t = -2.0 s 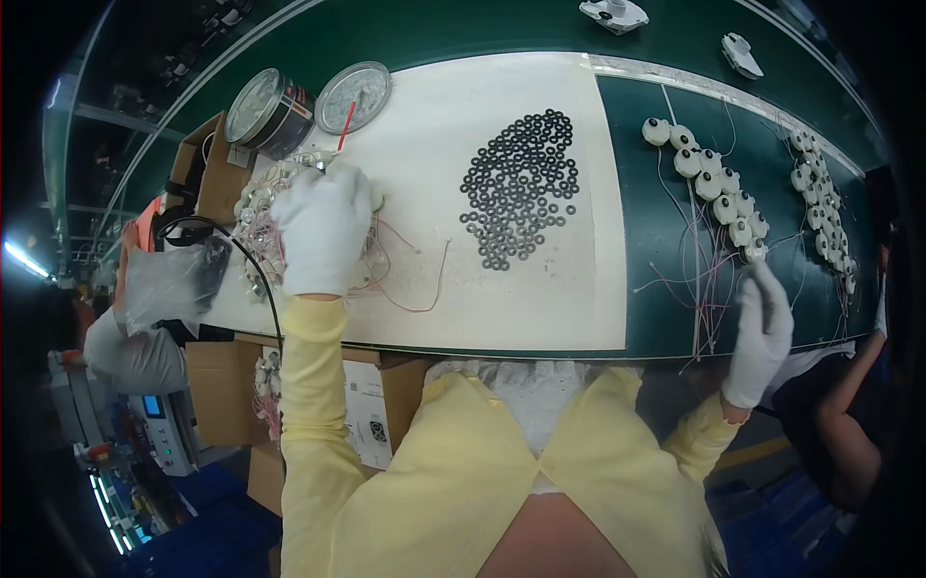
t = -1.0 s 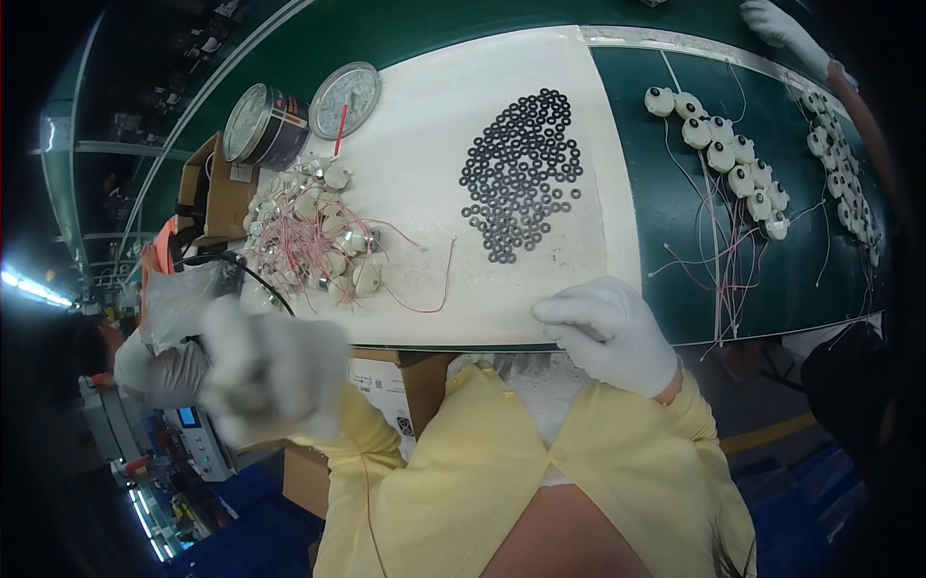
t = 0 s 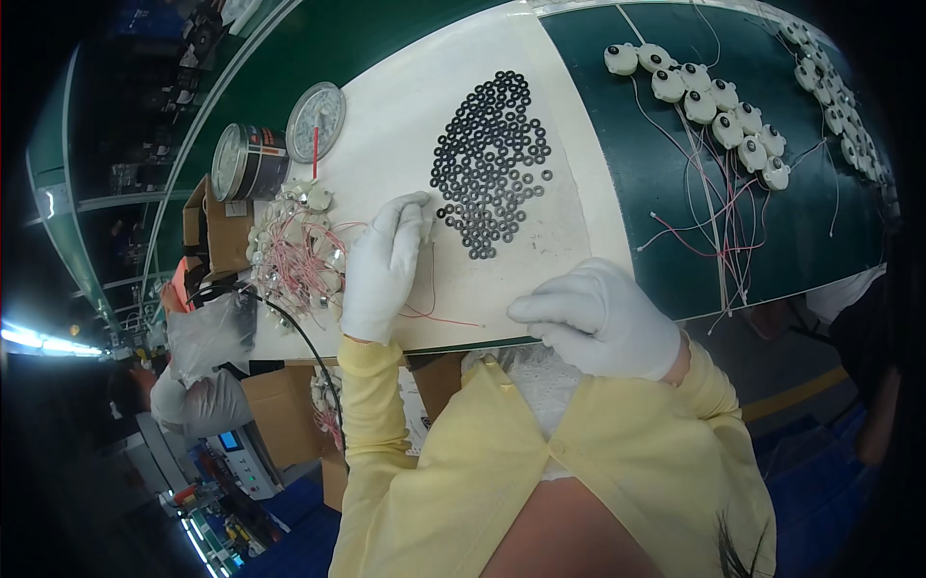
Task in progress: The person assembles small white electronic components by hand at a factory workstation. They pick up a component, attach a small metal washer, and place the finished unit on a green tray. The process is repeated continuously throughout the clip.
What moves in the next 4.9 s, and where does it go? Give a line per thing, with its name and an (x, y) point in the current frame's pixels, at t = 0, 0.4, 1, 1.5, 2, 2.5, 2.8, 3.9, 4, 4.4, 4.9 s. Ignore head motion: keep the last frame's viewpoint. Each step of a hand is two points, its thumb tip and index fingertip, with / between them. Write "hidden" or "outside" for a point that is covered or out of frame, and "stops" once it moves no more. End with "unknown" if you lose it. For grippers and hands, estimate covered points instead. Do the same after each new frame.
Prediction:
white geared motor with wires: (425, 223) (418, 211) (423, 213) (422, 212) (399, 253) (643, 273) (800, 228) hidden hidden hidden hidden
tangled pile of wired motors: (297, 253) (297, 253) (297, 253) (297, 253) (297, 253) (297, 253) (297, 253) (297, 253) (297, 253) (320, 253) (320, 266)
left hand: (414, 209)/(422, 203) (419, 204)/(421, 190) (424, 212)/(421, 199) (425, 213)/(415, 204) (354, 253)/(367, 221) (547, 317)/(569, 284) (541, 325)/(563, 299) (513, 315)/(532, 280) (437, 277)/(439, 237) (298, 181)/(292, 171) (341, 228)/(330, 204)
right hand: (541, 330)/(520, 312) (537, 331)/(519, 314) (538, 327)/(520, 314) (533, 332)/(518, 317) (526, 337)/(514, 267) (615, 286)/(628, 218) (783, 228)/(790, 196) (820, 162)/(809, 142) (839, 172)/(831, 148) (831, 170)/(824, 145) (827, 172)/(822, 147)

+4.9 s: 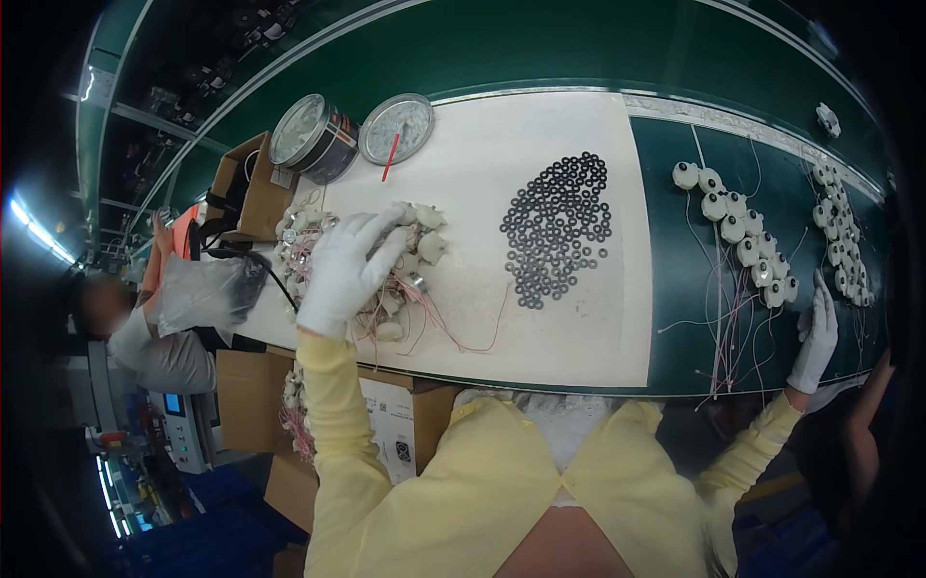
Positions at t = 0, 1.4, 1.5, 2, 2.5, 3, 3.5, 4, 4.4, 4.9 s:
white geared motor with wires: hidden hidden (441, 224) (441, 224) (448, 216) (461, 263) (476, 320) (477, 291) (482, 308) (479, 287)
left hand: (396, 236)/(391, 209) (304, 209)/(285, 175) (329, 245)/(320, 211) (365, 249)/(341, 206) (439, 238)/(444, 210) (445, 270)/(456, 245) (463, 322)/(468, 286) (469, 291)/(474, 266) (427, 290)/(426, 247) (487, 298)/(474, 262)

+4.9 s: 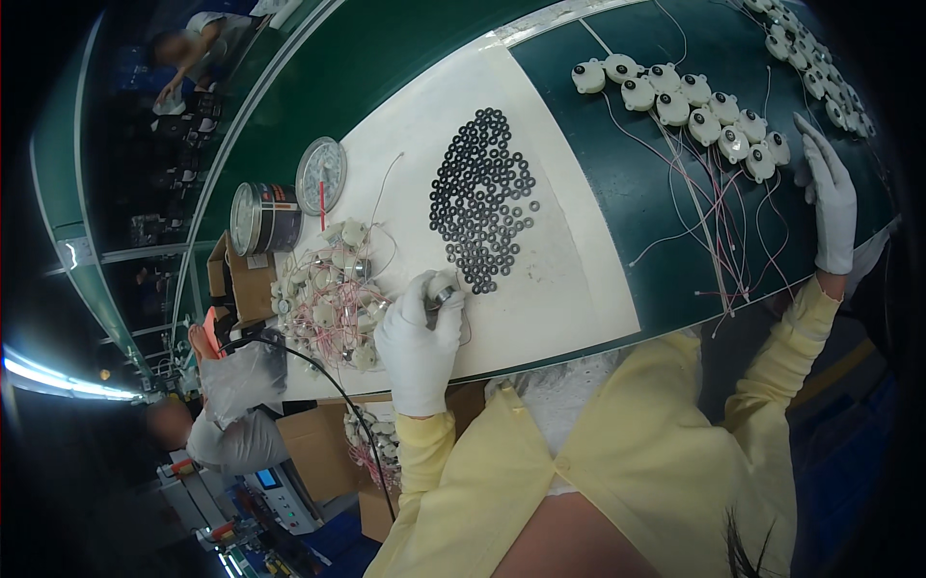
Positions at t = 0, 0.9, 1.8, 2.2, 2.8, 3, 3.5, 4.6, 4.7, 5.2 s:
white geared motor with wires: (441, 290) (612, 271) (615, 182) (592, 225) (524, 291) (535, 284) (532, 294) (550, 291) (548, 291) (594, 251)
left hand: (456, 296)/(428, 270) (572, 414)/(570, 381) (420, 350)/(387, 335) (420, 355)/(380, 331) (418, 361)/(382, 329) (419, 359)/(384, 328) (417, 357)/(381, 328) (412, 351)/(378, 335) (412, 350)/(377, 335) (419, 346)/(382, 329)
right hand: (807, 141)/(796, 113) (629, 224)/(539, 238) (601, 184)/(595, 159) (588, 243)/(570, 208) (530, 298)/(494, 285) (546, 300)/(515, 289) (545, 305)/(511, 293) (551, 297)/(534, 278) (548, 295)/(532, 277) (612, 227)/(595, 195)

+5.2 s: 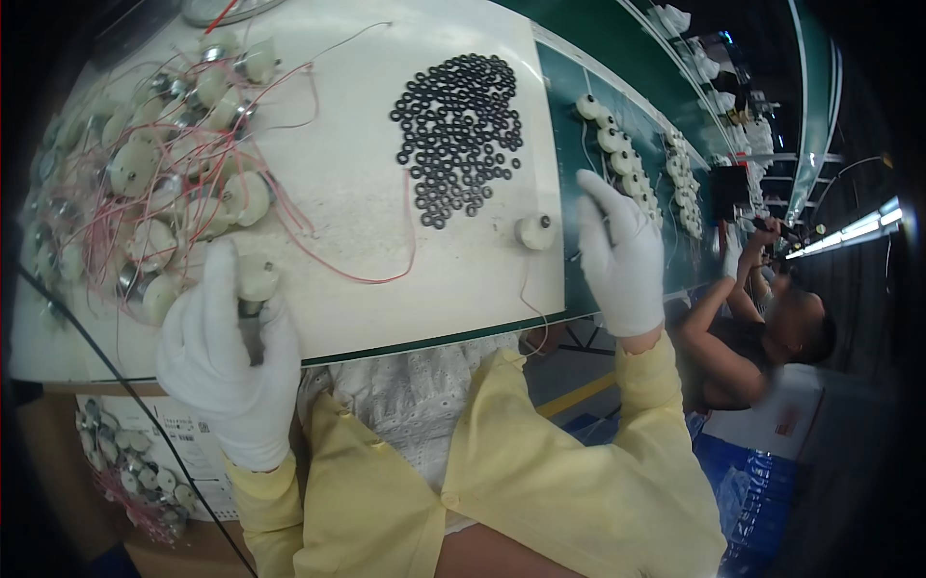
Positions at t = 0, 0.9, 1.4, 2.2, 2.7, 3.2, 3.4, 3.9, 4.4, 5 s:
white geared motor with wires: (537, 231) (596, 130) stops
white geared motor with wires: (256, 280) (256, 295) (439, 294) (573, 233) (549, 174) (550, 164) (542, 159) (553, 193) (546, 201) (597, 155)
white geared motor with wires: (245, 198) (245, 198) (245, 198) (314, 168) (331, 169) (346, 171) (348, 193) (341, 232) (355, 318) (326, 353)
left hand: (253, 294)/(223, 239) (262, 309)/(214, 263) (392, 342)/(406, 320) (299, 178)/(286, 159) (320, 197)/(323, 149) (319, 178)/(312, 138) (334, 197)/(322, 158) (332, 246)/(338, 197) (347, 307)/(347, 260) (324, 325)/(327, 281)
right hand: (568, 217)/(574, 187) (606, 159)/(601, 135) (429, 359)/(429, 216) (573, 236)/(565, 203) (556, 169)/(540, 146) (548, 167)/(542, 144) (540, 169)/(537, 138) (546, 207)/(546, 178) (538, 211)/(538, 187) (577, 273)/(584, 267)

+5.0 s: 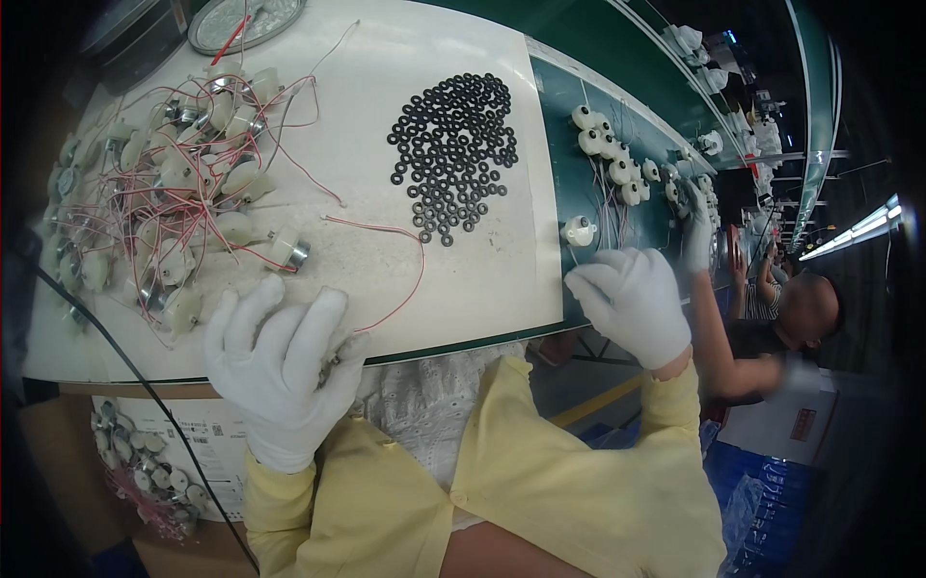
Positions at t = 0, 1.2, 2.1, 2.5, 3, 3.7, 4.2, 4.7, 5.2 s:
white geared motor with wires: (333, 361) (335, 354) (332, 350) (331, 348) (328, 349) (330, 347) (296, 426) (507, 325) (562, 273)
white geared motor with wires: (288, 251) (288, 251) (288, 251) (288, 251) (288, 251) (288, 251) (288, 251) (288, 251) (306, 247)
right hand: (575, 282)/(582, 276) (613, 171)/(619, 167) (621, 158)/(623, 164) (620, 155)/(629, 154) (628, 137)/(635, 119) (660, 138)/(644, 129) (656, 136)/(644, 122) (547, 327)/(501, 259) (584, 210)/(521, 266)

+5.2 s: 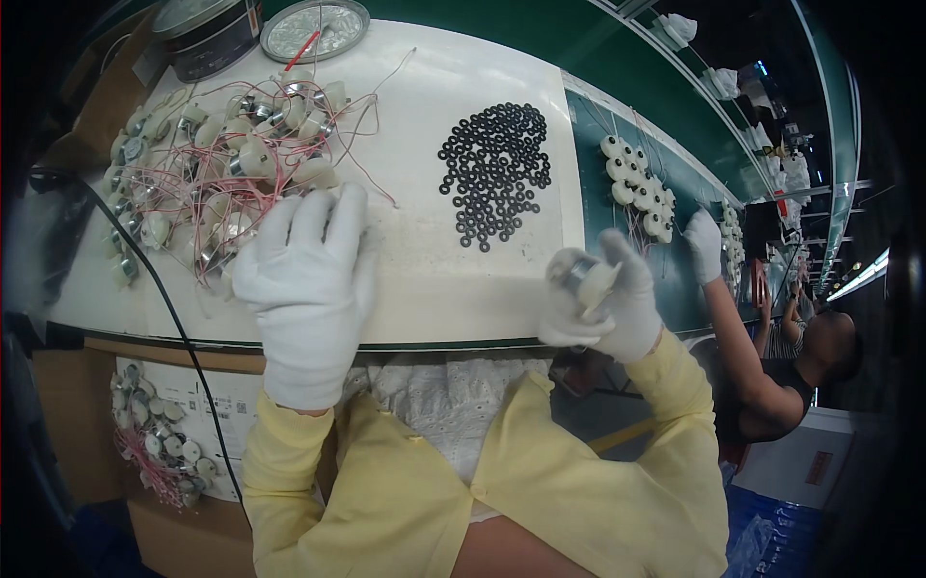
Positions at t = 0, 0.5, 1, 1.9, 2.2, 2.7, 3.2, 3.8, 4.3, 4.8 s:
white geared motor with wires: (583, 279) (625, 234) (572, 229) (554, 215) (558, 243) (553, 240) (587, 230) (614, 228) (641, 216) (641, 216)
white geared motor with wires: (359, 238) (404, 273) (379, 267) (381, 267) (380, 269) (373, 268) (371, 265) (366, 268) (365, 274) (499, 299)
left hand: (359, 240)/(356, 194) (392, 275)/(401, 240) (386, 267)/(375, 233) (382, 264)/(377, 229) (381, 266)/(376, 230) (385, 263)/(373, 234) (380, 264)/(374, 229) (362, 261)/(368, 230) (376, 269)/(373, 222) (470, 354)/(470, 282)
right hand: (606, 227)/(547, 273) (639, 203)/(583, 215) (565, 225)/(564, 214) (547, 213)/(550, 204) (551, 251)/(562, 235) (543, 250)/(557, 235) (595, 226)/(598, 220) (602, 225)/(610, 221) (598, 258)/(608, 222) (506, 307)/(481, 243)

